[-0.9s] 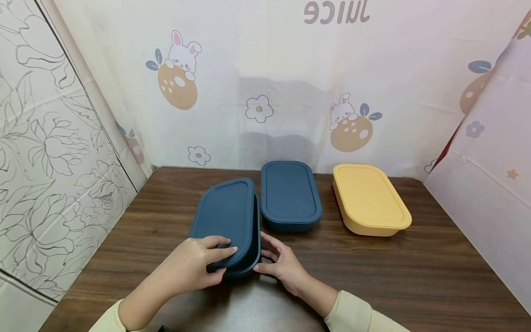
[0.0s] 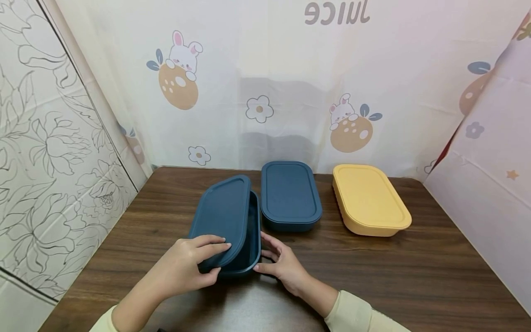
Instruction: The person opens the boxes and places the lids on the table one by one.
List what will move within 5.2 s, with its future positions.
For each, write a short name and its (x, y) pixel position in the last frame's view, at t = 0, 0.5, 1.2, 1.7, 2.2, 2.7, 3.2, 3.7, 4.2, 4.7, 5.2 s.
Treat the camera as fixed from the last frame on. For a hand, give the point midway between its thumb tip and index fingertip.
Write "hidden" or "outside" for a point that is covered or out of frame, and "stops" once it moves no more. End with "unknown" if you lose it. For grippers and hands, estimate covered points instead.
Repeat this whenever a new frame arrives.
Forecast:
dark blue box lid: (221, 219) (220, 218) (218, 217) (217, 216) (214, 215) (213, 214) (211, 213) (208, 211) (206, 210) (201, 209) (198, 208)
left hand: (231, 258) (229, 258) (226, 257) (222, 255) (216, 255) (212, 254) (207, 253) (204, 251) (200, 250) (193, 250) (189, 250)

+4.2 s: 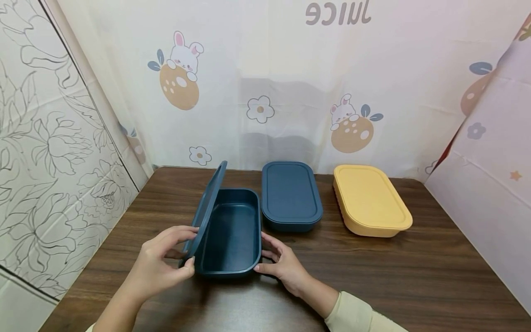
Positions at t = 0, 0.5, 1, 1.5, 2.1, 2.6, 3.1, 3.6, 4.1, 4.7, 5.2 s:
dark blue box lid: (207, 210) (202, 209) (199, 209) (197, 208) (193, 209) (189, 209) (186, 209) (182, 209) (179, 209) (175, 208) (172, 209)
left hand: (200, 250) (193, 250) (190, 250) (188, 251) (185, 248) (178, 243) (173, 241) (168, 240) (164, 239) (159, 236) (155, 234)

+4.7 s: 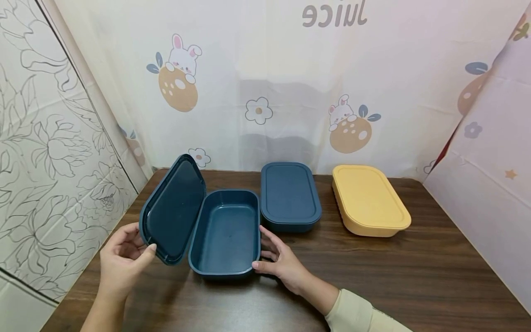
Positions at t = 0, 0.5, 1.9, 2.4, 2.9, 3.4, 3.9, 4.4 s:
dark blue box lid: (173, 209) (171, 210) (163, 206) (161, 205) (158, 204) (156, 202) stops
left hand: (158, 237) (154, 235) (141, 228) (141, 225) (137, 222) (135, 218) (135, 215) (136, 211)

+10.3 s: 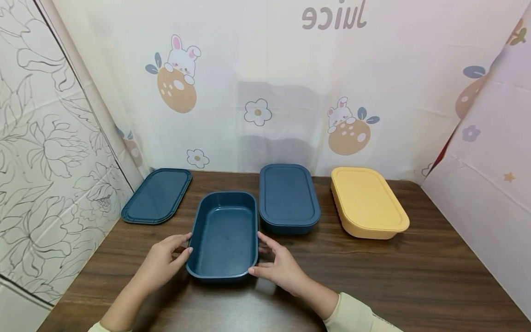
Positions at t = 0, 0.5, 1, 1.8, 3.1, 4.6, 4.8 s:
dark blue box base: (224, 236) (223, 236) (221, 234) (217, 230) (211, 225) (206, 218) (205, 216)
left hand: (199, 243) (198, 241) (195, 240) (191, 237) (186, 230) (181, 221) (181, 219)
right hand: (261, 251) (260, 251) (256, 249) (252, 244) (245, 237) (238, 228) (237, 226)

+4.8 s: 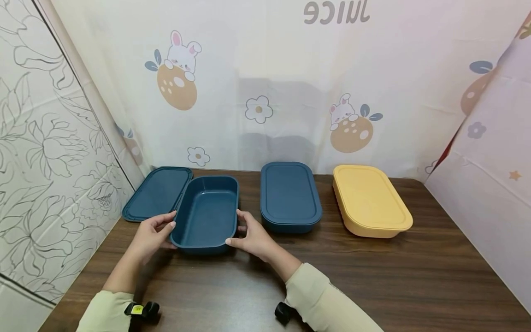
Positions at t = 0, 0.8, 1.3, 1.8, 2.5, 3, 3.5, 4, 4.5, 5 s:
dark blue box base: (206, 215) (203, 210) (202, 206) (201, 203) (201, 199) (199, 196) (198, 194) (198, 192) stops
left hand: (182, 218) (179, 213) (179, 208) (178, 205) (178, 201) (177, 197) (176, 194) (175, 192) unknown
right hand: (238, 225) (235, 219) (233, 215) (232, 212) (229, 208) (227, 205) (225, 203) (224, 199) stops

